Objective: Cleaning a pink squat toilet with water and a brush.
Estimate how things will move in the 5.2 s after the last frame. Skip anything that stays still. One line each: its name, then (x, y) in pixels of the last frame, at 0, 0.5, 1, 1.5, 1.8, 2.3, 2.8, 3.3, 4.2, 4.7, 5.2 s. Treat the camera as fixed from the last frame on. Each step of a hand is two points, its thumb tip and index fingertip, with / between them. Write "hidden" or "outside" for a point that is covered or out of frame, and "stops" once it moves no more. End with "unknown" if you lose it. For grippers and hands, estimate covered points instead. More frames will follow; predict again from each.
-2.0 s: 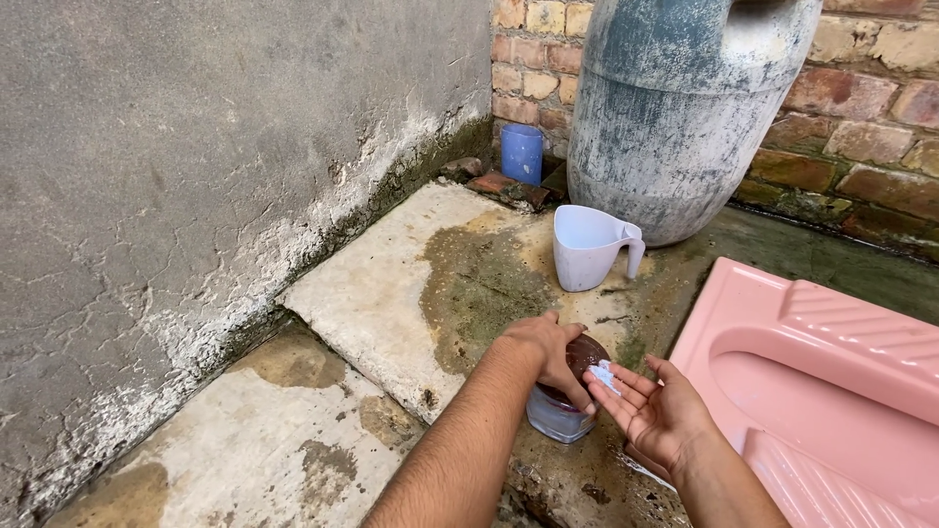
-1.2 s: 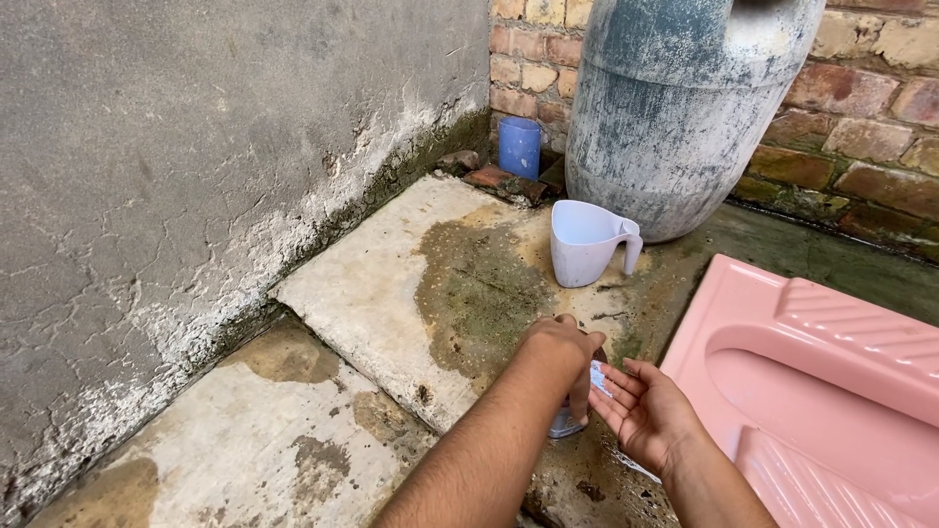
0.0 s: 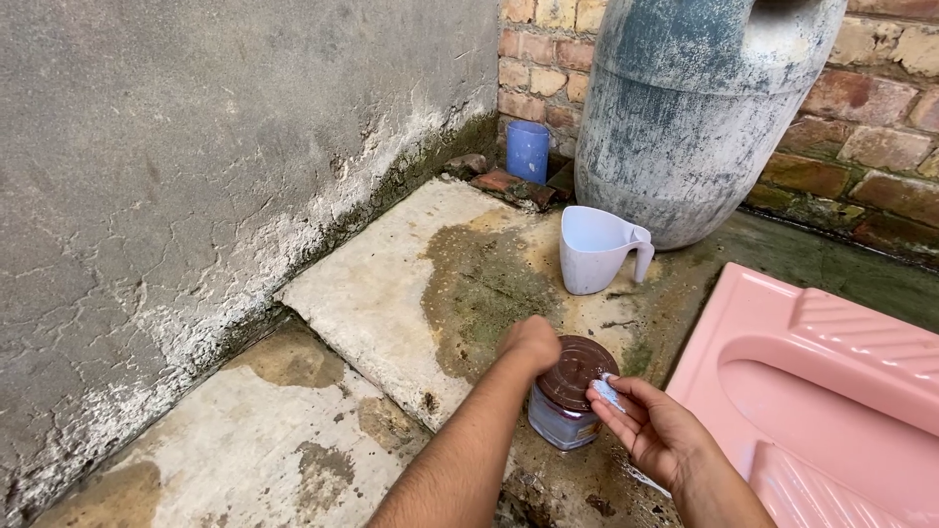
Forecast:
plastic jar with brown lid: (571, 389) (584, 408) (581, 406) (584, 411) (585, 412) (588, 412) (581, 407) (583, 408) (585, 408) (579, 380) (579, 380)
left hand: (551, 344)/(547, 345) (635, 375)/(589, 337) (620, 394)/(582, 340) (626, 386)/(578, 339) (639, 379)/(611, 333) (631, 376)/(591, 330) (632, 387)/(609, 347) (632, 392)/(608, 356) (620, 399)/(585, 343) (635, 347)/(638, 329) (733, 360)/(728, 353)
right hand: (620, 379)/(611, 385) (636, 384)/(630, 389) (648, 394)/(632, 393) (660, 383)/(634, 391) (662, 381)/(633, 390) (663, 381)/(632, 387) (667, 383)/(634, 390) (664, 385)/(634, 392) (666, 388)/(631, 392) (682, 403)/(666, 392) (779, 341)/(763, 337)

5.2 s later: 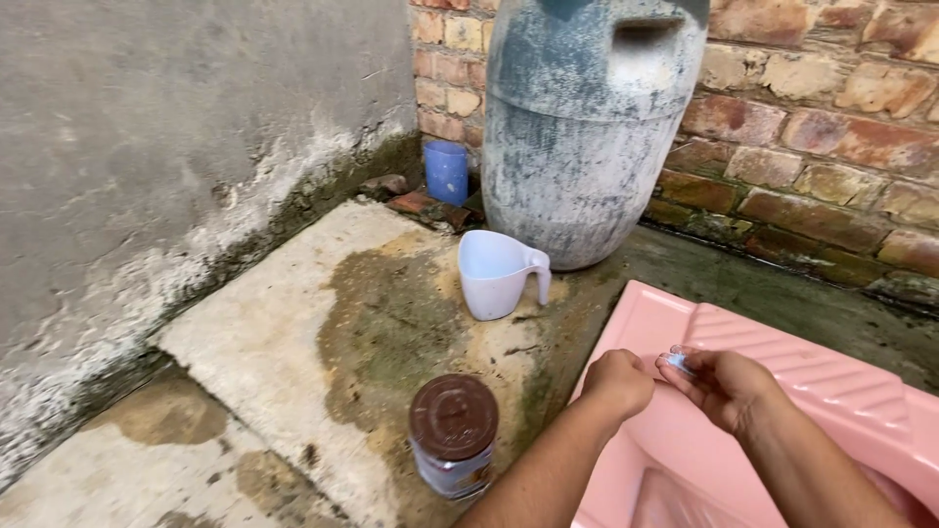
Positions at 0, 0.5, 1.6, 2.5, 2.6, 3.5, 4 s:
pale lavender plastic jug: (496, 273) (496, 273) (496, 273) (496, 273) (496, 273) (496, 273) (535, 253)
left hand: (643, 381)/(640, 372) (671, 407)/(667, 387) (686, 422)/(688, 410) (690, 420)/(690, 409) (689, 422)/(692, 410) (499, 307)/(483, 262) (514, 304)/(510, 287)
right hand: (689, 356)/(676, 351) (730, 319)/(726, 319) (865, 325)/(846, 346) outside/(932, 464) (913, 440)/(906, 448) (639, 368)/(629, 369) (625, 357)/(618, 363)

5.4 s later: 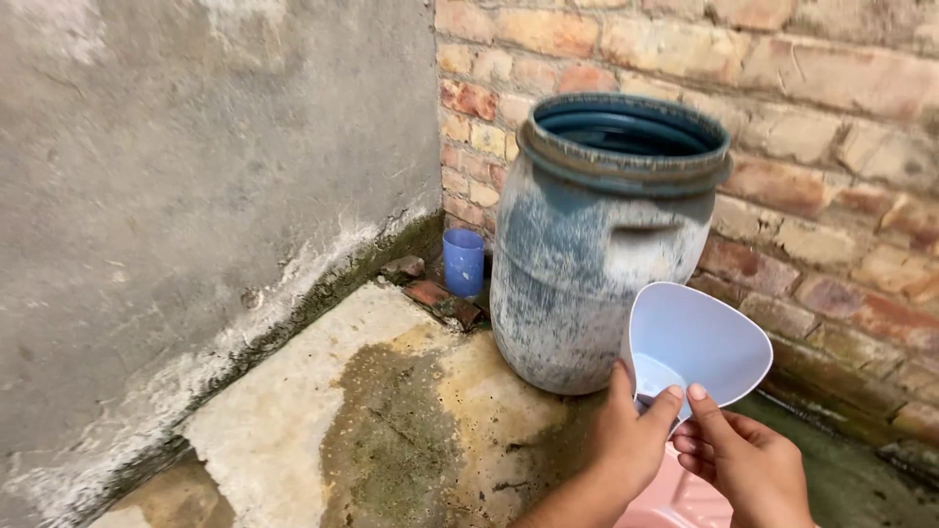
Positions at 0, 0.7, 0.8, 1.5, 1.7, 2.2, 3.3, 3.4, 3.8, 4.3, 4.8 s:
pale lavender plastic jug: (693, 352) (728, 106) (706, 77) (621, 102) (624, 133) (638, 150) (782, 382) (770, 441) outside outside outside
left hand: (680, 390)/(624, 361) (722, 165)/(627, 193) (694, 146)/(605, 177) (639, 161)/(617, 123) (646, 196)/(643, 156) (652, 202)/(649, 168) (754, 384)/(730, 347) (750, 433)/(734, 391) outside/(746, 514) outside/(719, 527) outside/(667, 495)
right hand: (701, 394)/(690, 422) (746, 198)/(741, 256) (723, 175)/(716, 232) (667, 206)/(680, 215) (678, 231)/(692, 211) (666, 241)/(695, 200) (839, 508)/(823, 502) outside outside outside outside

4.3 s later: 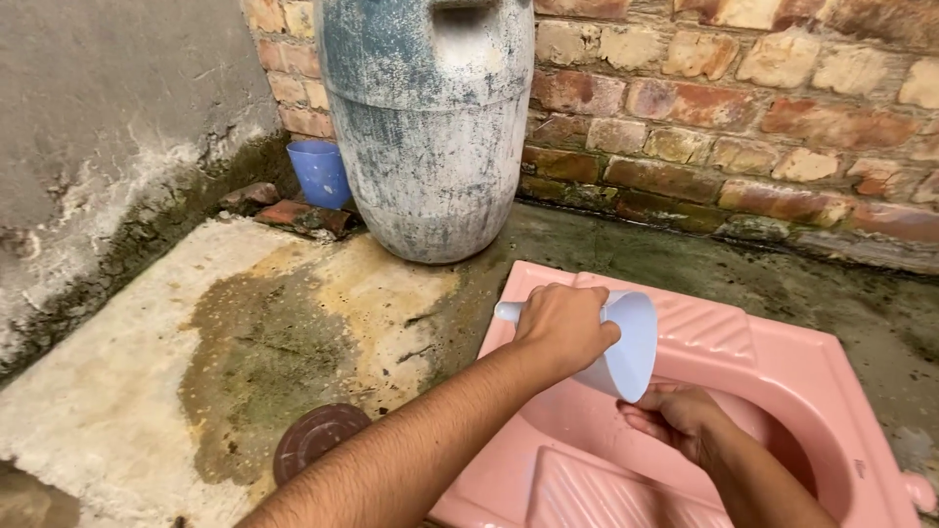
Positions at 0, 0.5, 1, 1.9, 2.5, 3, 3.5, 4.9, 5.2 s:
pale lavender plastic jug: (610, 346) (562, 339) (505, 382) (582, 381) (636, 379) (559, 338) (533, 291) (796, 275) (850, 339)
left hand: (608, 331)/(596, 310) (557, 322)/(546, 299) (501, 359)/(503, 318) (583, 361)/(585, 321) (647, 358)/(630, 333) (564, 315)/(546, 293) (557, 274)/(537, 269) (833, 245)/(797, 241) (900, 314)/(863, 295)
right hand: (635, 395)/(627, 398) (592, 378)/(583, 383) (544, 426)/(538, 432) (583, 441)/(577, 443) (662, 421)/(649, 428) (622, 360)/(633, 372) (595, 330)/(578, 321) (825, 317)/(813, 313) (871, 384)/(840, 385)

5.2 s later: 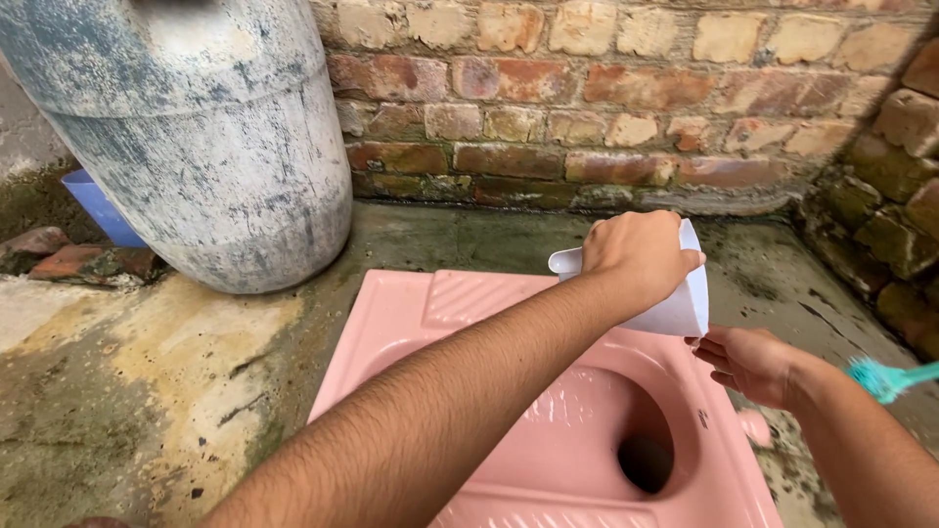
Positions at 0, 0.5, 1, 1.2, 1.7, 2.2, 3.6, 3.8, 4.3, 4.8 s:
pale lavender plastic jug: (668, 290) (709, 388) (542, 464) (430, 449) (250, 402) (233, 386) (199, 394) (199, 388) (161, 424) (161, 424)
left hand: (700, 259)/(672, 245) (755, 343)/(712, 317) (588, 400)/(560, 363) (480, 383)/(456, 354) (245, 355)/(232, 362) (188, 354)/(194, 385) (227, 412)/(162, 418) (242, 406)/(160, 400) (366, 359)/(341, 341) (735, 387)/(677, 368)
right hand: (706, 323)/(687, 327) (697, 401)/(684, 407) (568, 435)/(558, 430) (523, 413)/(503, 420) (446, 390)/(440, 394) (485, 385)/(477, 385) (257, 437)/(296, 373) (265, 430)/(290, 375) (374, 371)/(379, 344) (728, 379)/(719, 343)

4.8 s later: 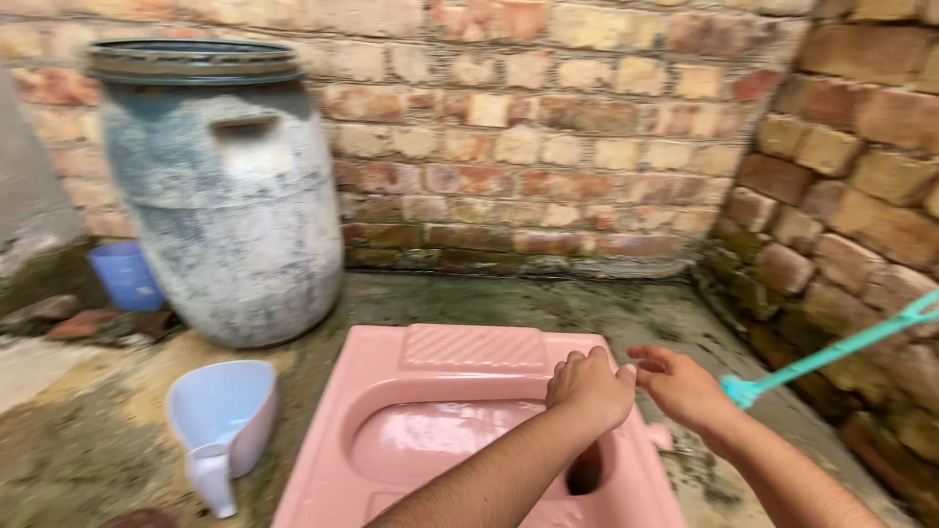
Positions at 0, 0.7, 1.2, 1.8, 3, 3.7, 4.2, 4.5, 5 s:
turquoise toilet brush: (825, 355) (825, 355) (809, 372) (774, 404) (586, 339) (518, 363) (516, 370) (487, 368) (501, 368)
left hand: (631, 369)/(600, 365) (897, 322)/(851, 329) outside outside/(892, 339) (660, 341)/(632, 373) (504, 388)/(496, 393) (498, 387)/(489, 373) (471, 396)/(480, 374) (476, 393)/(476, 405)
right hand: (634, 373)/(630, 353) (865, 370)/(861, 346) outside outside/(934, 343) (606, 367)/(608, 373) (515, 403)/(521, 390) (504, 408)/(511, 380) (475, 418)/(483, 387) (474, 417)/(487, 391)

